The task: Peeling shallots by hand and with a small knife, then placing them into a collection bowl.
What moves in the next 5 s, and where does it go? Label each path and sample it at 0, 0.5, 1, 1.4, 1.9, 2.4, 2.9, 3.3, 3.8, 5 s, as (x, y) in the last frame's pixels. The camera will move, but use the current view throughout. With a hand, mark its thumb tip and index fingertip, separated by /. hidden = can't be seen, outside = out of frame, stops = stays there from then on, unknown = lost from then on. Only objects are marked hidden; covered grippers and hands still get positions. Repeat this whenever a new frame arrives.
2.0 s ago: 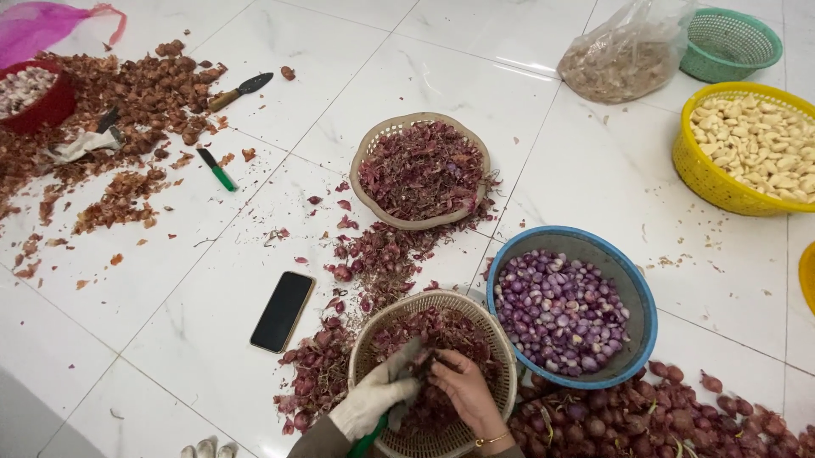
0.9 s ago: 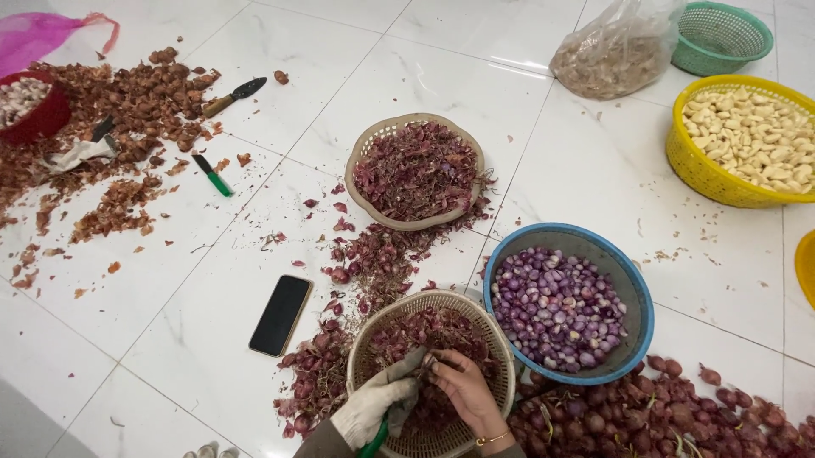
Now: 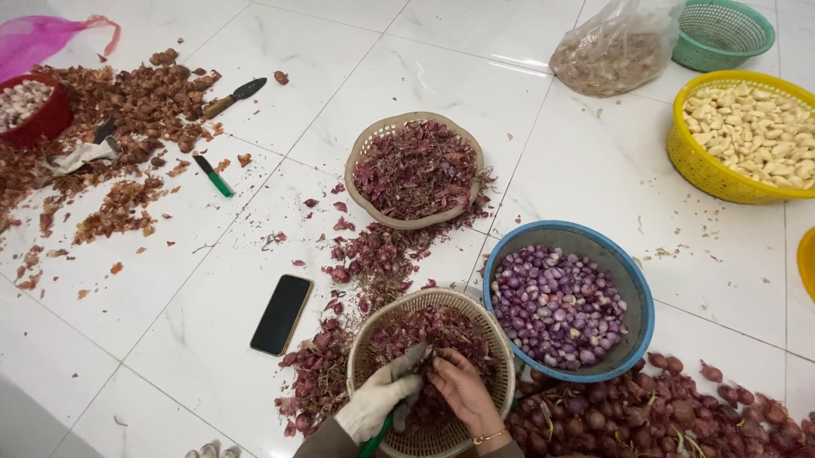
green-handled knife: (388, 415) (387, 410) (395, 418) (394, 415) (383, 406) (388, 411) (389, 415) (389, 414) (389, 414) (365, 414)
left hand: (414, 383)/(422, 346) (406, 375)/(420, 350) (419, 386)/(429, 358) (414, 384)/(426, 358) (400, 366)/(407, 336) (407, 372)/(422, 345) (413, 388)/(426, 350) (410, 378)/(420, 350) (406, 376)/(417, 347) (381, 365)/(386, 332)
right hand: (437, 362)/(434, 352) (438, 363)/(431, 350) (437, 363)/(431, 346) (436, 365)/(430, 352) (444, 361)/(436, 342) (433, 369)/(431, 351) (436, 364)/(434, 356) (435, 364)/(433, 347) (437, 364)/(434, 347) (455, 419)/(446, 410)

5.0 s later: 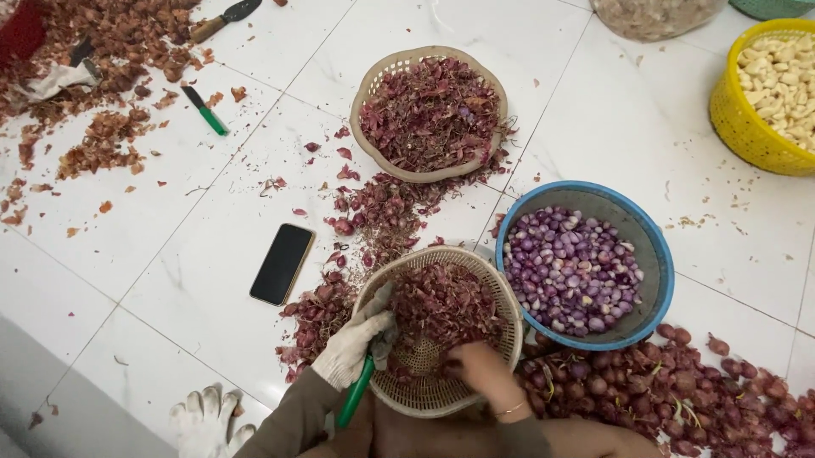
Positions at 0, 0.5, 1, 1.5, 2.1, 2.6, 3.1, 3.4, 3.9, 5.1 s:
green-handled knife: (368, 364) (386, 382) (395, 369) (397, 369) (398, 366) (394, 363) (402, 368) (402, 366) (401, 355) (406, 347)
small shallot: hidden (434, 330) (429, 325) (441, 317) (440, 313) (440, 312) (442, 316) (438, 318) (444, 314) (449, 311)
left hand: (386, 318)/(392, 284) (416, 350)/(427, 306) (416, 330)/(424, 313) (428, 345)/(436, 305) (427, 339)/(439, 314) (422, 336)/(429, 295) (429, 342)/(439, 304) (425, 334)/(439, 304) (427, 338)/(435, 305) (427, 350)/(440, 309)
right hand: (455, 370)/(447, 361) (439, 342)/(435, 325) (432, 333)/(434, 323) (447, 320)/(448, 313) (446, 322)/(440, 306) (449, 318)/(445, 303) (448, 321)/(449, 310) (441, 325)/(442, 315) (449, 321)/(448, 310) (445, 324)/(449, 301)

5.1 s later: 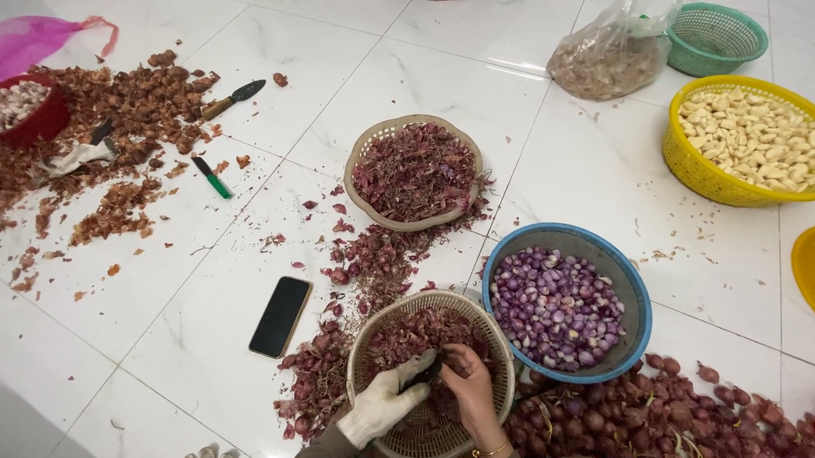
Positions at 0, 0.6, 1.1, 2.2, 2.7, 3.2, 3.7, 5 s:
green-handled knife: (400, 394) (399, 396) (398, 397) (399, 397) (398, 412) stops
left hand: (420, 396)/(431, 354) (421, 394)/(429, 355) (422, 391)/(426, 353) (418, 395)/(426, 357) (420, 387)/(429, 352) (417, 379)/(423, 346) (416, 389)/(422, 348) (413, 385)/(425, 349)

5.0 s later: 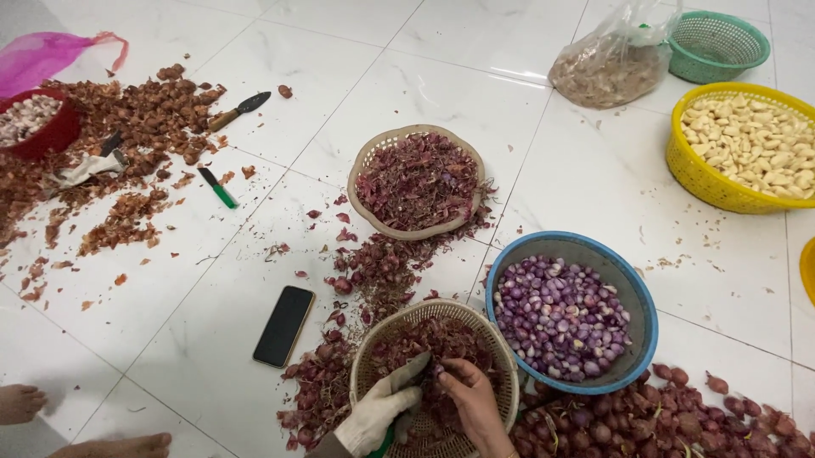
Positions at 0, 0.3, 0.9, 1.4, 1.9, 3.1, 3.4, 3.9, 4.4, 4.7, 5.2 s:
left hand: (415, 393)/(427, 357) (418, 407)/(434, 367) (416, 412)/(434, 371) (411, 390)/(420, 352) (403, 387)/(406, 350) (417, 403)/(429, 357) (427, 410)/(439, 365) (430, 408)/(439, 368) (424, 397)/(439, 371) (418, 387)/(426, 355) (430, 403)/(440, 365)
right hand: (442, 374)/(440, 364) (443, 377)/(442, 365) (446, 377)/(444, 366) (448, 375)/(446, 361) (454, 388)/(474, 338) (450, 384)/(443, 367) (449, 380)/(447, 368) (450, 379)/(450, 372) (450, 378)/(441, 363) (449, 376)/(443, 358) (450, 381)/(447, 370)

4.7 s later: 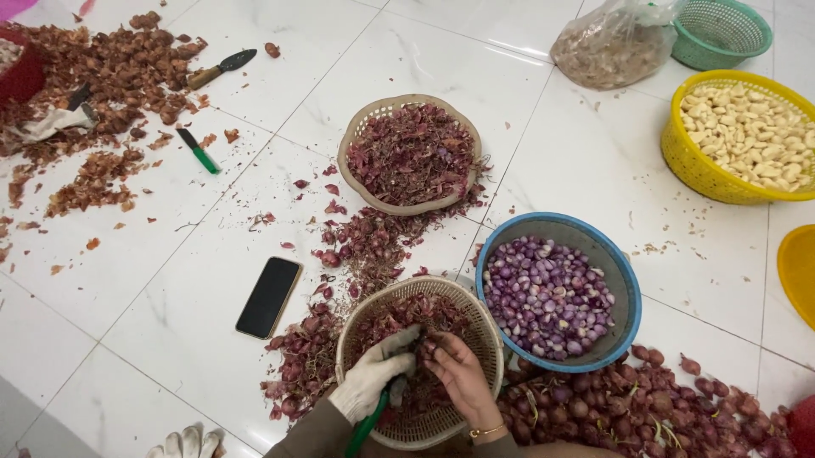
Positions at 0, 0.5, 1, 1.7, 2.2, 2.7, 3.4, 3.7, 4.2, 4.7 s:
left hand: (408, 362)/(417, 331) (420, 378)/(430, 341) (417, 383)/(431, 340) (410, 366)/(422, 335) (414, 369)/(424, 337) (412, 365)/(419, 332) (409, 363)/(420, 332) (399, 355)/(407, 329) (408, 372)/(416, 331) (419, 385)/(431, 338)
right hand: (438, 352)/(433, 334) (438, 356)/(436, 345) (440, 352)/(438, 345) (440, 355)/(438, 338) (440, 355)/(437, 335) (437, 353)/(431, 335) (441, 352)/(440, 335) (493, 328)/(492, 316) (451, 346)/(447, 333) (436, 360)/(435, 342)

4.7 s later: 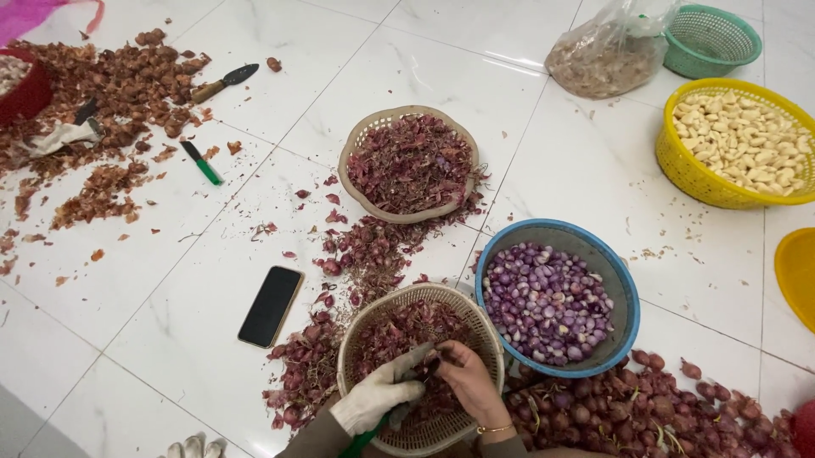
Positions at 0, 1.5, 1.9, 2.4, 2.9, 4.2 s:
green-handled knife: (388, 410) (388, 407) (389, 408) (392, 409) (388, 407) (403, 388)
left hand: (419, 391)/(431, 345) (410, 365)/(421, 343) (415, 386)/(428, 343) (418, 378)/(430, 346) (408, 370)/(416, 340) (420, 396)/(436, 358)

